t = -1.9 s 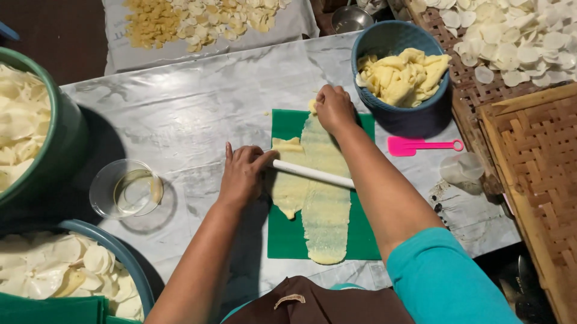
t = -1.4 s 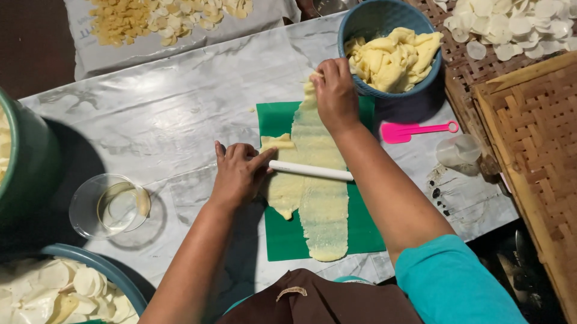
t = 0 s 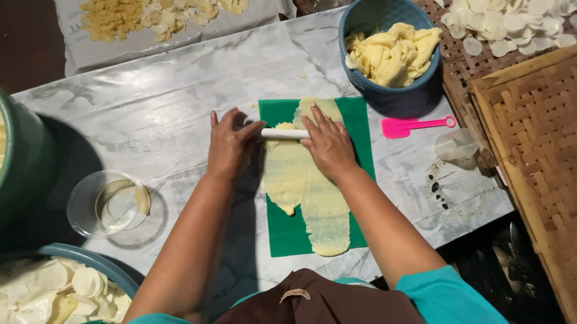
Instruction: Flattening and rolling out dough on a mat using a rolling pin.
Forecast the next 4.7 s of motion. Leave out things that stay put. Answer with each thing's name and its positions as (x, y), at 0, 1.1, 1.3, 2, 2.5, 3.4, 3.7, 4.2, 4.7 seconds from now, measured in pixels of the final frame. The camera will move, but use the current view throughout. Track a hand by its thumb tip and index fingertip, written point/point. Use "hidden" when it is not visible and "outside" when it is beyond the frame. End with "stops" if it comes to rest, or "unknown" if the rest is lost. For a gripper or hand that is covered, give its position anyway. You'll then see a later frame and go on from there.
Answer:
white rolling pin: (283, 134) (282, 140) (281, 156) (279, 147) (281, 140) (291, 150) (291, 148) (284, 133) (283, 118)
left hand: (258, 138)/(263, 124) (261, 134)/(253, 115) (258, 146)/(250, 124) (296, 225)/(276, 192) (296, 219)/(272, 188) (308, 222)/(272, 188) (278, 212)/(262, 183) (265, 131)/(250, 106) (247, 119)/(260, 102)
right hand: (303, 140)/(303, 117) (306, 146)/(300, 134) (304, 160)/(300, 142) (257, 146)/(260, 118) (260, 133)/(267, 104) (272, 159)/(279, 126) (283, 147)/(287, 115) (297, 134)/(312, 108) (309, 129)/(309, 103)

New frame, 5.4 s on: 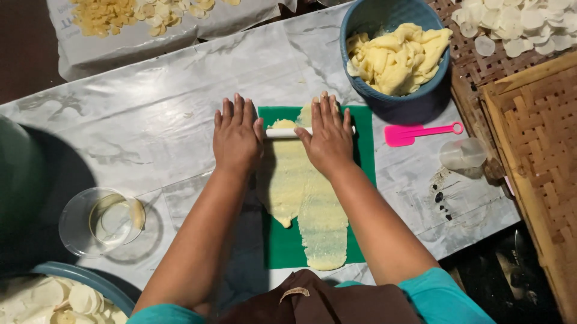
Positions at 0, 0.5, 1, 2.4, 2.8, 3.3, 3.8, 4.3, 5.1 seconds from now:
white rolling pin: (288, 133) (289, 143) (287, 132) (291, 134) (290, 125) (288, 127) (290, 156) (285, 141) (285, 120)
left hand: (263, 120)/(247, 101) (261, 145)/(247, 118) (258, 109)/(242, 86) (264, 143)/(263, 113) (267, 120)/(258, 92) (263, 113)/(249, 90) (258, 157)/(263, 142) (262, 113)/(243, 85) (255, 100)/(237, 72)
right hand: (296, 130)/(316, 100) (300, 159)/(315, 126) (294, 126)/(312, 97) (307, 153)/(317, 121) (299, 130)/(318, 99) (303, 132)/(312, 102) (324, 166)/(311, 147) (296, 127)/(307, 94) (294, 133)/(308, 96)

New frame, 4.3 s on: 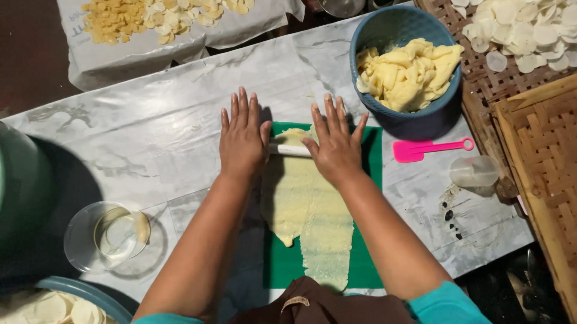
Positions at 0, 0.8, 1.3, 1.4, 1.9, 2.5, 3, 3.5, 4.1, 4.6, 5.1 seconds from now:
white rolling pin: (292, 150) (293, 131) (294, 129) (292, 147) (294, 192) (294, 213) (290, 247) (341, 257) (391, 197) (392, 172) (380, 180)
left hand: (269, 123)/(252, 96) (263, 110)/(247, 83) (271, 144)/(265, 125) (264, 154)/(266, 140) (274, 161)/(258, 133) (267, 179)/(249, 153) (273, 256)/(263, 227) (275, 280)/(249, 248) (272, 275)/(262, 250) (275, 269)/(267, 250) (274, 270)/(260, 255)
right hand: (302, 137)/(314, 105) (301, 143)/(315, 107) (327, 133)/(318, 122) (329, 154)/(321, 143) (320, 166)/(333, 138) (321, 188)/(332, 162) (322, 260)/(324, 233) (379, 285)/(377, 270) (388, 246)/(388, 248) (404, 211)/(414, 189) (377, 90)/(418, 91)

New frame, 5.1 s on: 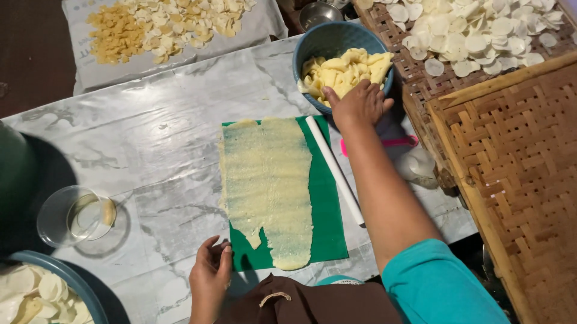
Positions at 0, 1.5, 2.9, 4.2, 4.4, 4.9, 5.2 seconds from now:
white rolling pin: (335, 171) (330, 158) (330, 160) (293, 191) (290, 185) stops
small lump of yellow dough: hidden (310, 184) (280, 184) (270, 190) stops
green plastic mat: (283, 193) (285, 188) (239, 195) stops
left hand: (227, 252)/(217, 240) (247, 262)/(243, 253) (322, 185)/(307, 155) (261, 180)/(246, 156) (255, 167)/(238, 144) (256, 168)/(237, 143) (257, 171)/(239, 148)
right hand: (326, 87)/(363, 88) (306, 198)/(322, 171) (337, 197)/(339, 184) (303, 174)/(316, 180) (301, 166)/(316, 178) (298, 165)/(309, 141) (296, 175)/(310, 168)

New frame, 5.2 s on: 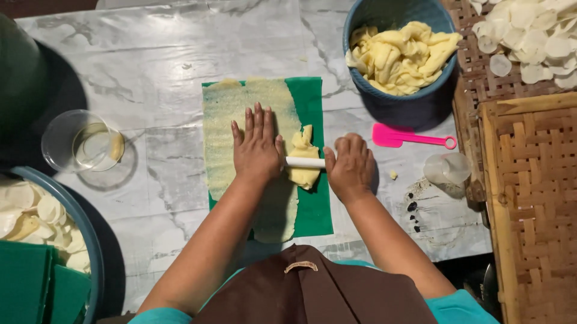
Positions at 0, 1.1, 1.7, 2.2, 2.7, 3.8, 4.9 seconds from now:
white rolling pin: (307, 163) (298, 159) (304, 169) (299, 167) (303, 164) (302, 170) (296, 153)
left hand: (281, 137)/(268, 109) (273, 134)/(255, 105) (278, 149)/(263, 122) (274, 139)/(263, 111) (277, 139)/(264, 109) (277, 150)/(264, 120) (270, 117)/(251, 85)
right hand: (322, 150)/(337, 147) (312, 146)/(327, 117) (328, 173)/(323, 161) (319, 151)/(334, 129) (328, 174)/(325, 154) (328, 176)/(325, 158) (320, 139)/(330, 148)

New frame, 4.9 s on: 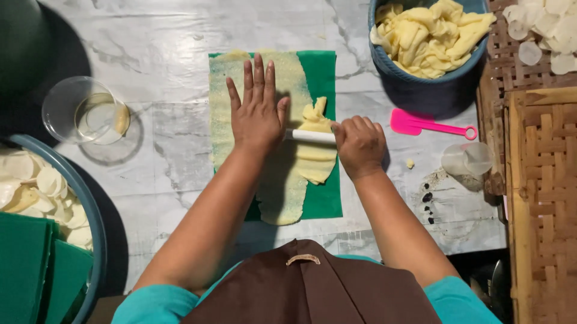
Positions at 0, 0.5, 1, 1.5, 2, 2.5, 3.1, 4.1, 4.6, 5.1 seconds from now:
white rolling pin: (310, 136) (310, 150) (310, 149) (315, 148) (308, 131) (312, 146) (311, 150) (305, 132) (306, 114) (305, 110)
left hand: (286, 97)/(267, 62) (286, 120)/(273, 88) (286, 125)/(275, 95) (290, 128)/(283, 94) (283, 103)/(273, 74) (287, 120)/(277, 90) (256, 194)/(210, 155) (284, 102)/(271, 70) (275, 98)/(271, 62) (281, 75)/(271, 37)
right hand: (335, 122)/(345, 132) (336, 135)/(351, 107) (328, 138)/(348, 114) (350, 157)/(340, 137) (322, 120)/(342, 98) (332, 121)/(342, 95) (331, 182)/(341, 176) (321, 120)/(337, 87) (327, 123)/(334, 94) (328, 96)/(343, 110)

